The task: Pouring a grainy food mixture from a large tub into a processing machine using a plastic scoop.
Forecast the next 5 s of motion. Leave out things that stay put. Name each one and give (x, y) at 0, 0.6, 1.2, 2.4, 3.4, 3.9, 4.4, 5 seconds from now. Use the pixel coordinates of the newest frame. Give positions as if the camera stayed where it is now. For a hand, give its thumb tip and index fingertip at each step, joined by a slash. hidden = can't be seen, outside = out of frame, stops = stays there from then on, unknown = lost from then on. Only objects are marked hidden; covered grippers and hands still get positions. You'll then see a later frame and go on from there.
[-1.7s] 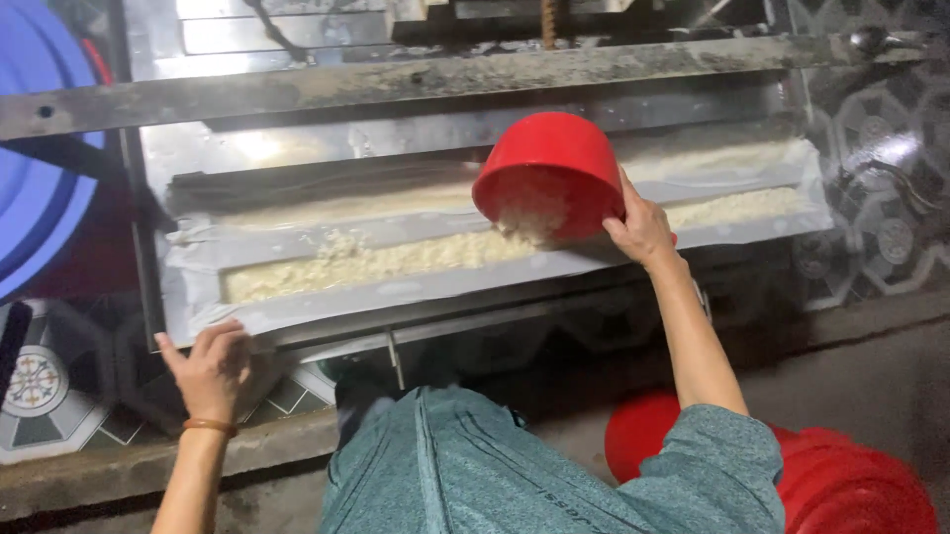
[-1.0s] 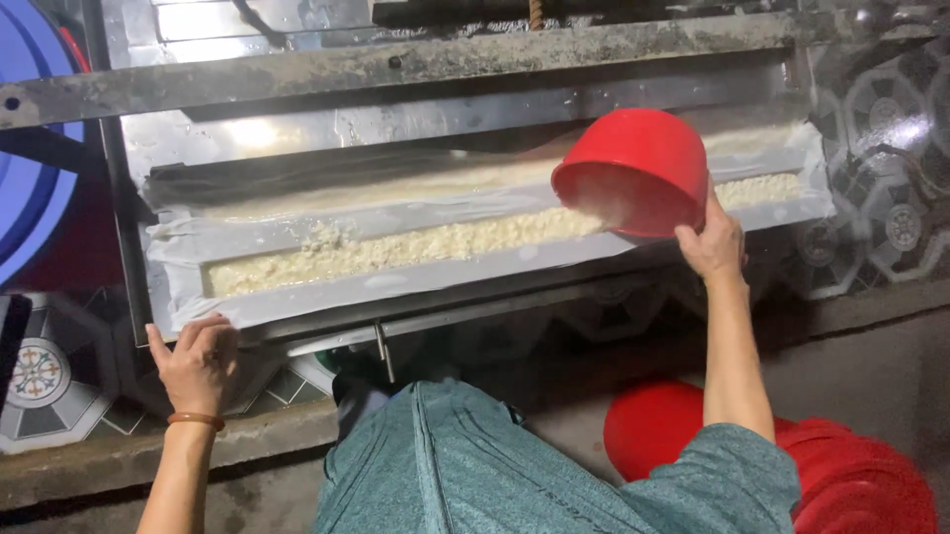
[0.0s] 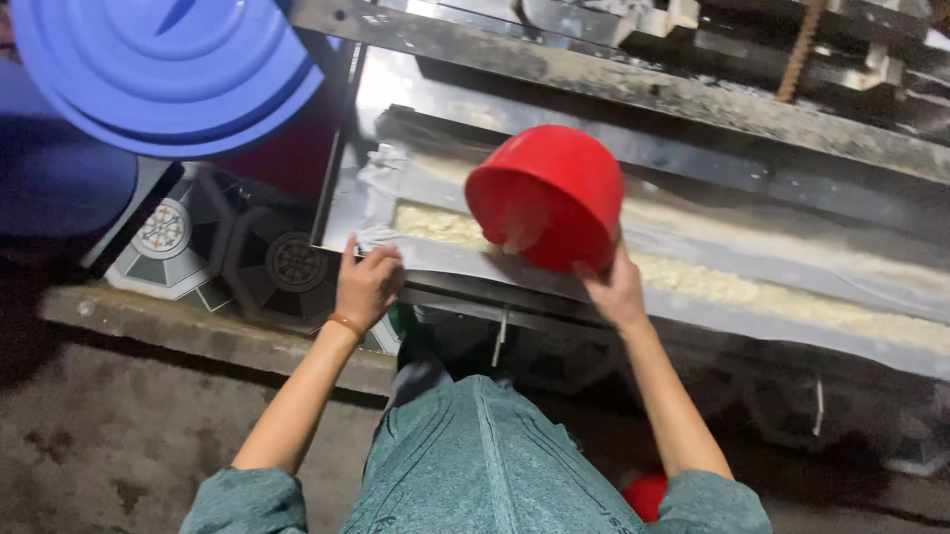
red plastic scoop: (546, 197) (478, 194) (559, 197) (461, 160) (285, 44) (310, 103) (207, 41) (278, 185)
large blue plastic lid: (166, 37) (166, 37) (166, 37) outside outside hidden hidden outside
left hand: (395, 277)/(399, 270) (403, 269)/(401, 273) (400, 269)/(398, 273) (209, 165)/(215, 123) outside unknown
right hand: (574, 265)/(595, 235) (523, 253)/(547, 194) (576, 275)/(598, 207) (426, 227)/(451, 221) (301, 79)/(302, 35) (304, 129)/(323, 101) (235, 57)/(254, 48) (252, 237)/(270, 239)

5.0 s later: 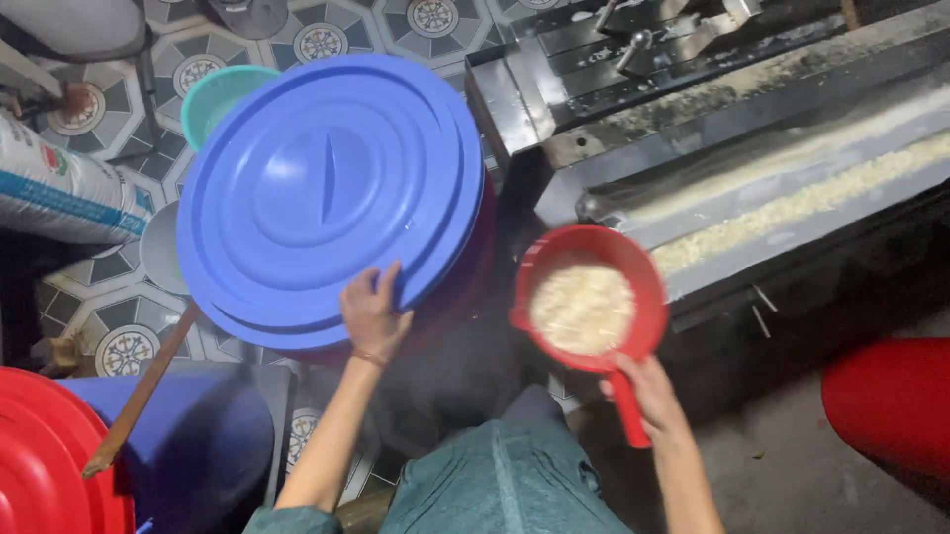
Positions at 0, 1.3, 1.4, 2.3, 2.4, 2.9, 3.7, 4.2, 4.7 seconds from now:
red plastic scoop: (589, 301) (847, 189) (880, 171) outside outside outside outside outside outside
large blue plastic lid: (330, 196) (417, 202) (433, 198) (655, 165) stops
left hand: (407, 313)/(395, 264) (479, 305)/(450, 265) (496, 302)/(462, 268) (635, 296)/(624, 279) (664, 288)/(652, 270) (780, 253)/(775, 239) (762, 265)/(748, 250) (768, 261)/(762, 246) (858, 249)/(858, 219)
right hand: (611, 352)/(612, 346) (875, 244)/(868, 236) (911, 224)/(902, 220) outside outside outside outside outside outside

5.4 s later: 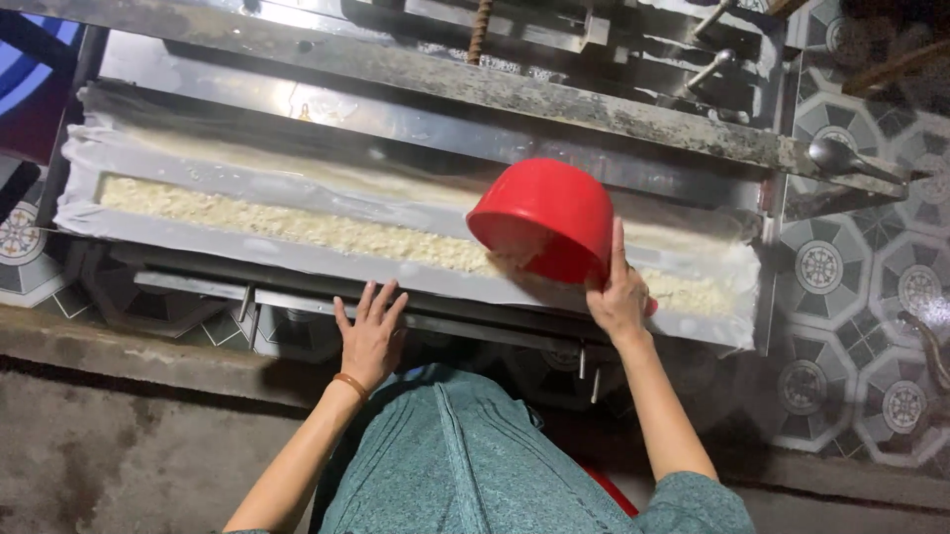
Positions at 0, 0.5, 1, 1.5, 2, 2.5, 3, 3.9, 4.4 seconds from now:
red plastic scoop: (543, 223) (537, 217) (448, 202) (344, 181) (247, 167) (145, 152) (216, 161) (531, 269) (584, 64)
left hand: (401, 331)/(407, 297) (338, 303)/(327, 269) (301, 302)/(295, 270) (229, 298)/(216, 268) (222, 291)/(200, 254) (166, 280)/(143, 249) (151, 277)/(133, 240) (115, 184)/(126, 156) (139, 164)/(142, 157)
right hand: (598, 276)/(623, 224) (586, 268)/(611, 221) (497, 258)/(516, 209) (397, 237)/(410, 188) (307, 231)/(311, 178) (236, 236)/(214, 171) (257, 223)/(286, 200) (539, 339)/(578, 326) (544, 158)/(565, 140)

